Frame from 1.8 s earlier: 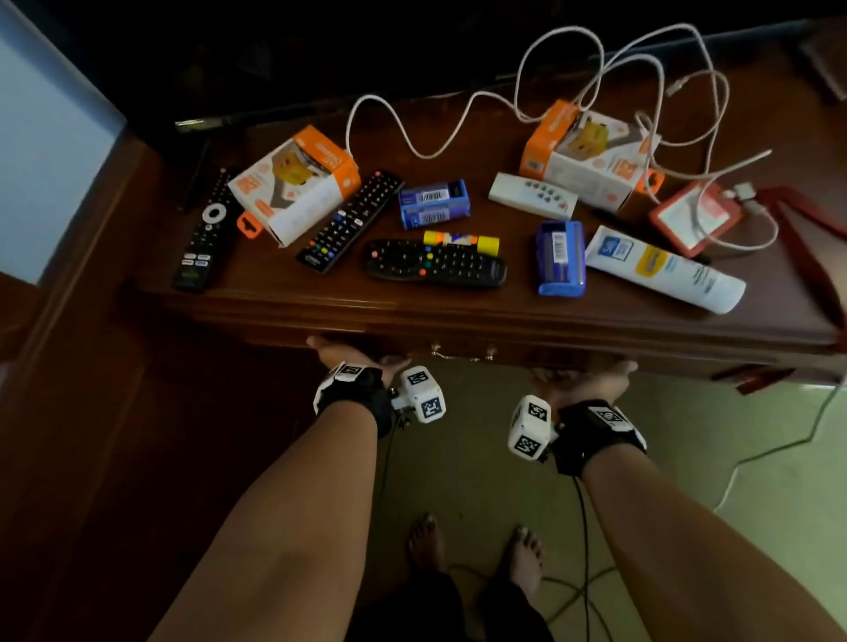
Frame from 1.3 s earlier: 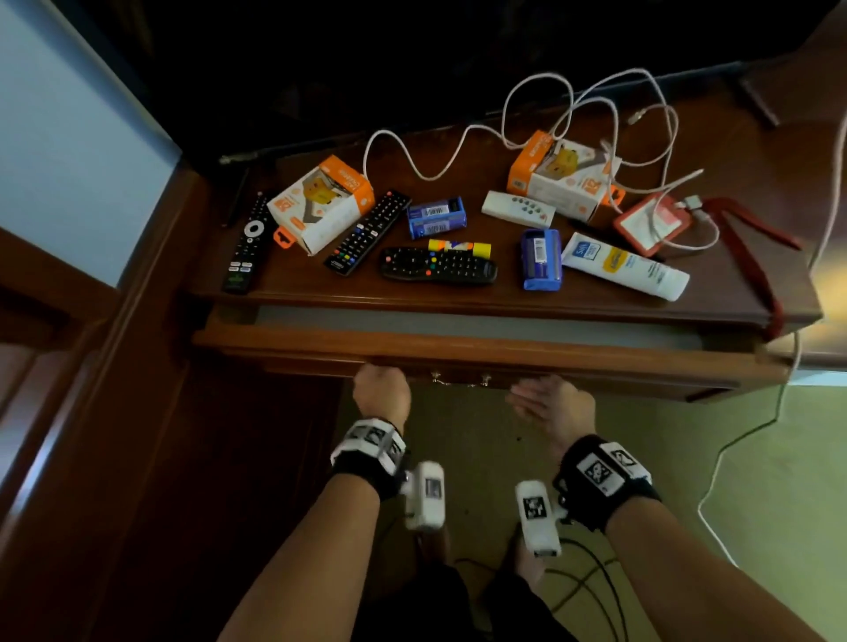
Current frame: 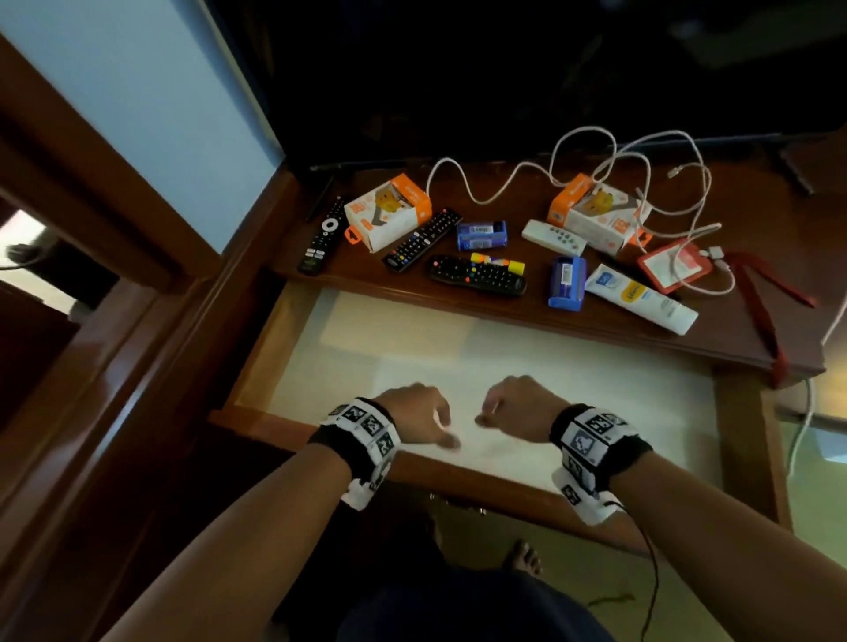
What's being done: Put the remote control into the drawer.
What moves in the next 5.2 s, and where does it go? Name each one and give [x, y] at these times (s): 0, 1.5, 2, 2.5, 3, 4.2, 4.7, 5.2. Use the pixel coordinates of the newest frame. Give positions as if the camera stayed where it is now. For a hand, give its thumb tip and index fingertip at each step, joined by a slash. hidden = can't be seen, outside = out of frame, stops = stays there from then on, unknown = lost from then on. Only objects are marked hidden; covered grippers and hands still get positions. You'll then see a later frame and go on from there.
black remote with white ring: [323, 237] [309, 361] [295, 381] [277, 377] hidden [282, 341] stops
rounded black remote: [476, 275] [343, 386] [318, 378] [290, 369] [300, 346] stops
slim black remote with colored buttons: [422, 240] [422, 240] [422, 240] [422, 240] [413, 232] [319, 373] [309, 370] [289, 359]
yellow glue stick: [498, 263] [498, 263] [498, 263] [464, 348] [429, 436] [342, 403] [338, 412] [340, 415]
left hand: [459, 447]/[444, 430] [302, 376]/[307, 374] [307, 345]/[320, 334] [309, 341]/[312, 334] [407, 235]/[406, 230] [350, 389]/[334, 383] [334, 380]/[351, 350] [330, 369]/[340, 351]
right hand: [478, 421]/[490, 424] [326, 371]/[356, 354] [323, 391]/[348, 349] [299, 388]/[326, 348] [422, 433]/[436, 414] [360, 393]/[369, 391] [346, 398]/[359, 391] [345, 391]/[353, 386]

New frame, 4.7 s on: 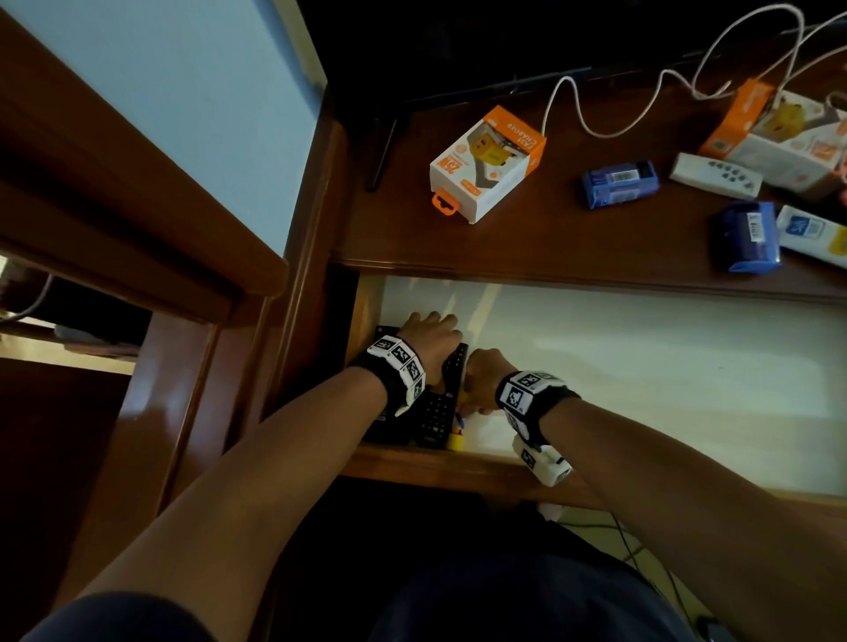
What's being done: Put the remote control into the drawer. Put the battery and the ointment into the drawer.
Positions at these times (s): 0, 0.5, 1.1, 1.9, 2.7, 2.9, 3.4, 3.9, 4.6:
slim black remote with colored buttons: [443, 397] [440, 398] [446, 361] stops
blue battery pack: [619, 184] [619, 184] [630, 180] [539, 322] [499, 425] [498, 425] [477, 429] [505, 432] [505, 432]
blue battery pack: [748, 237] [748, 237] [756, 234] [580, 330] [539, 415] [528, 423] [503, 424] stops
small white remote: [716, 176] [716, 176] [716, 176] [716, 176] [716, 176] [716, 176] [716, 176] [716, 176] [703, 244]
white ointment tube: [815, 237] [815, 237] [815, 237] [815, 237] [815, 237] [815, 237] [815, 237] [819, 251] [709, 290]
left hand: [441, 387]/[448, 346] [437, 376]/[438, 350] [621, 210]/[630, 177] [537, 350]/[556, 289] [514, 447]/[492, 411] [497, 424]/[496, 399] [474, 400]/[472, 396] [682, 218]/[690, 212] [684, 273]/[729, 183]
right hand: [461, 406]/[476, 398] [460, 400]/[462, 389] [686, 258]/[695, 235] [592, 349]/[579, 320] [540, 425]/[546, 391] [543, 430]/[547, 406] [516, 426]/[518, 392] [805, 246]/[796, 234] [746, 313]/[749, 246]

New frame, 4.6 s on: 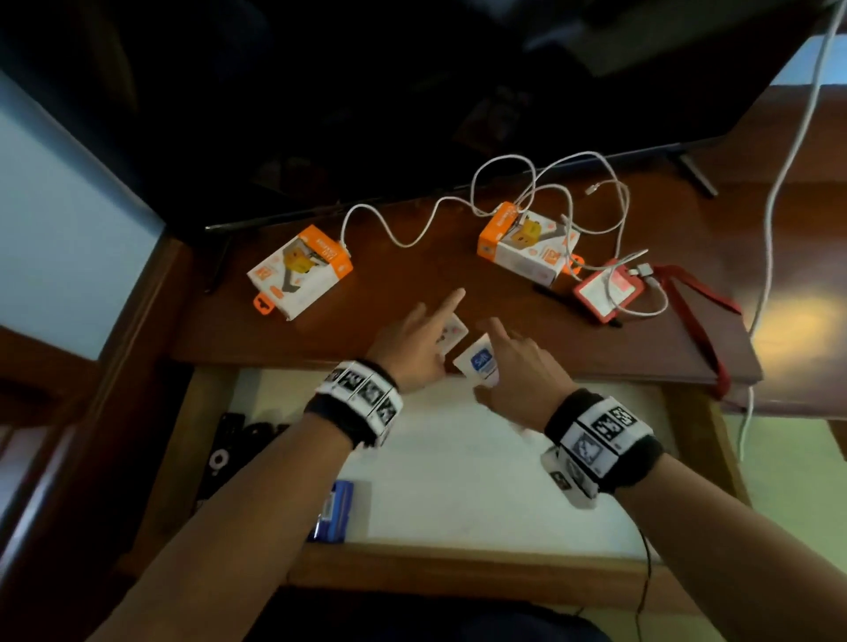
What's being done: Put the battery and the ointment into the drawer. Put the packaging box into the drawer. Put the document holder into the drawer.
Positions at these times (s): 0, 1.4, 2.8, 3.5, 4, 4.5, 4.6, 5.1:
small white remote: [447, 336] [356, 516] [356, 516] [356, 516] hidden hidden hidden hidden
white ointment tube: [490, 371] [383, 513] stops
orange and white charger box: [300, 270] [300, 270] [341, 426] [441, 462] [424, 506] [434, 505] stops
orange and white charger box: [528, 244] [528, 244] [448, 421] [515, 472] [483, 506] [498, 503] stops
left hand: [443, 359]/[462, 288] [346, 408]/[346, 413] [349, 455]/[372, 393] [458, 467]/[459, 402] [424, 501]/[445, 447] [493, 352]/[499, 354] [516, 317]/[525, 317] [545, 311]/[553, 303]
right hand: [478, 394]/[480, 337] [383, 448]/[391, 419] [480, 442]/[441, 385] [526, 475]/[525, 418] [490, 502]/[475, 449] [556, 352]/[547, 349] [601, 312]/[594, 312] [590, 306]/[600, 298]

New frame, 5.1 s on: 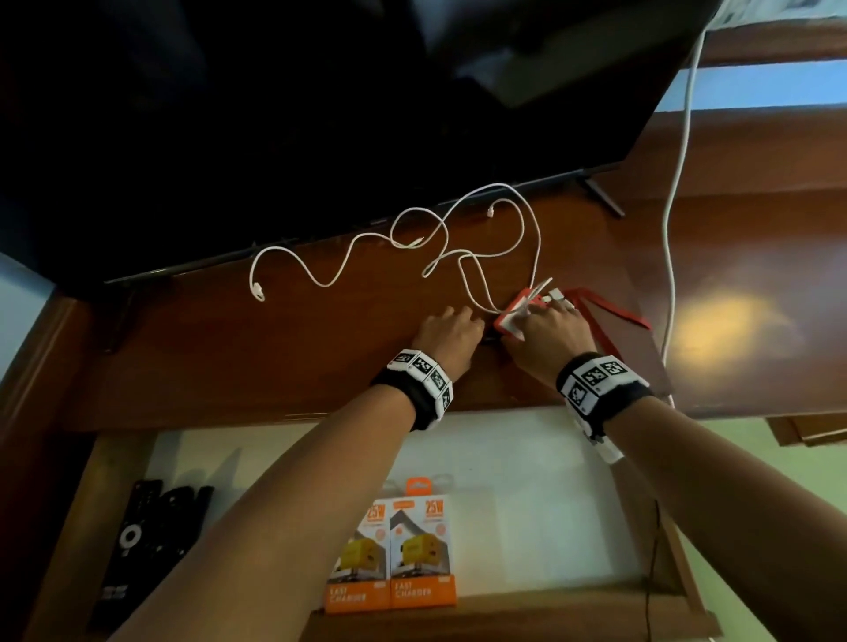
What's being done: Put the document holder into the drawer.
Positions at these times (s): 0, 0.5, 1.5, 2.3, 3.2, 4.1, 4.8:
black pen: [492, 336] [452, 486] [477, 589] stops
red badge holder with lanyard: [524, 314] [562, 345] [549, 438] [502, 274] [532, 280] [688, 417] [535, 549]
left hand: [466, 342]/[474, 333] [441, 448]/[447, 459] [518, 408]/[517, 388] [455, 257]/[452, 213] [463, 233]/[483, 199] [493, 312]/[508, 307] [446, 545]/[442, 469]
right hand: [506, 336]/[518, 325] [586, 324]/[584, 313] [527, 370]/[542, 359] [525, 251]/[535, 268] [503, 275]/[504, 298] [542, 313]/[515, 285] [521, 499]/[515, 483]

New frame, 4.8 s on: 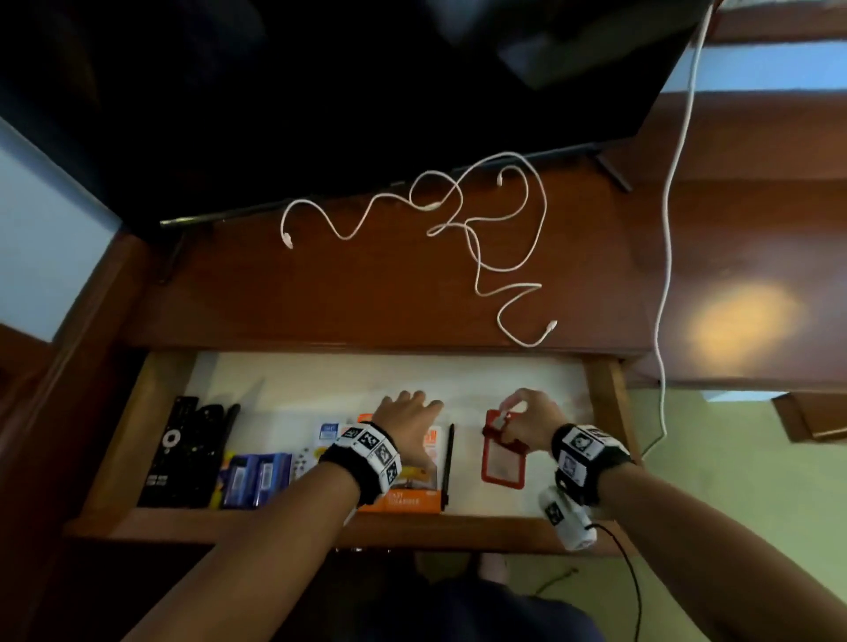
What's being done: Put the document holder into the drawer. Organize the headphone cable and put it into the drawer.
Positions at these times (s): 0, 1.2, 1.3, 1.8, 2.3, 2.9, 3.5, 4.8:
red badge holder with lanyard: [504, 450] [468, 464] [468, 464] [468, 464] hidden hidden hidden hidden
white cable: [476, 258] [476, 258] [480, 250] [502, 94] [388, 13] [382, 84] [400, 37] [387, 57]
left hand: [435, 465]/[439, 405] [463, 322]/[477, 327] [470, 319]/[490, 308] [474, 152]/[472, 162] [412, 32]/[438, 131] [441, 50]/[481, 96] [443, 3]/[491, 70] [454, 85]/[443, 212]
right hand: [505, 431]/[501, 417] [513, 340]/[522, 319] [521, 345]/[514, 332] [540, 179]/[561, 158] [462, 87]/[455, 113] [432, 219]/[418, 229] [449, 138]/[436, 156] [465, 116]/[465, 120]

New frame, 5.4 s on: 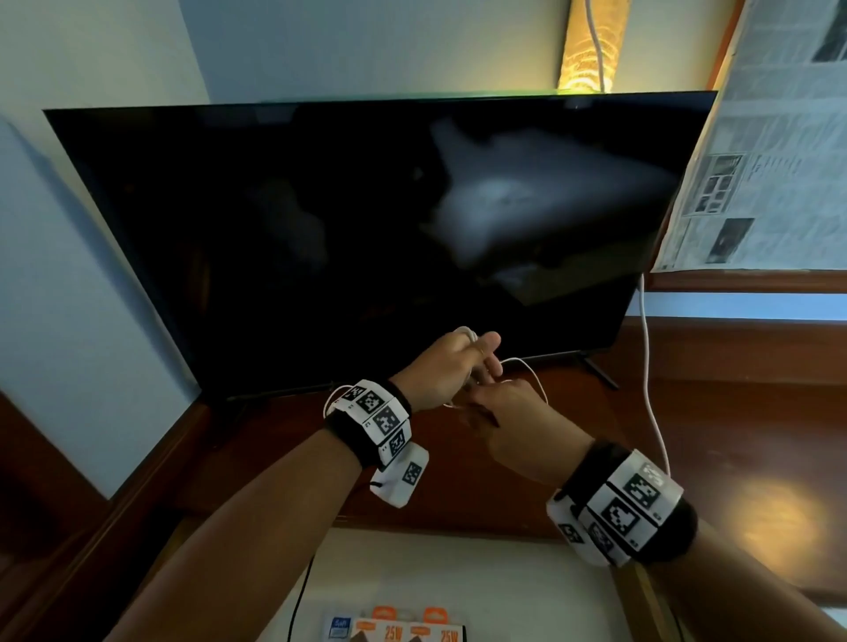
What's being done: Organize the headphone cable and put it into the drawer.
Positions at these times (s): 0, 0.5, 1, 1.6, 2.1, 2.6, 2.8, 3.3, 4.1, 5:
white cable: [470, 364] [470, 388] [490, 387] [487, 373] [504, 374] [495, 361] [504, 354] [507, 353] [532, 364] [487, 539]
left hand: [492, 332]/[489, 371] [488, 296]/[480, 386] [489, 348]/[485, 381] [487, 334]/[486, 366] [485, 384]/[492, 391] [478, 343]/[454, 330] [504, 353]/[486, 343] [524, 351]/[521, 366] [512, 399]/[513, 414] [453, 509]/[463, 508]
right hand: [467, 408]/[456, 418] [495, 374]/[487, 374] [515, 352]/[500, 351] [489, 359]/[491, 350] [524, 345]/[519, 357] [513, 341]/[507, 344] [520, 334]/[511, 352] [536, 333]/[527, 363] [551, 328]/[526, 345] [511, 571]/[504, 557]

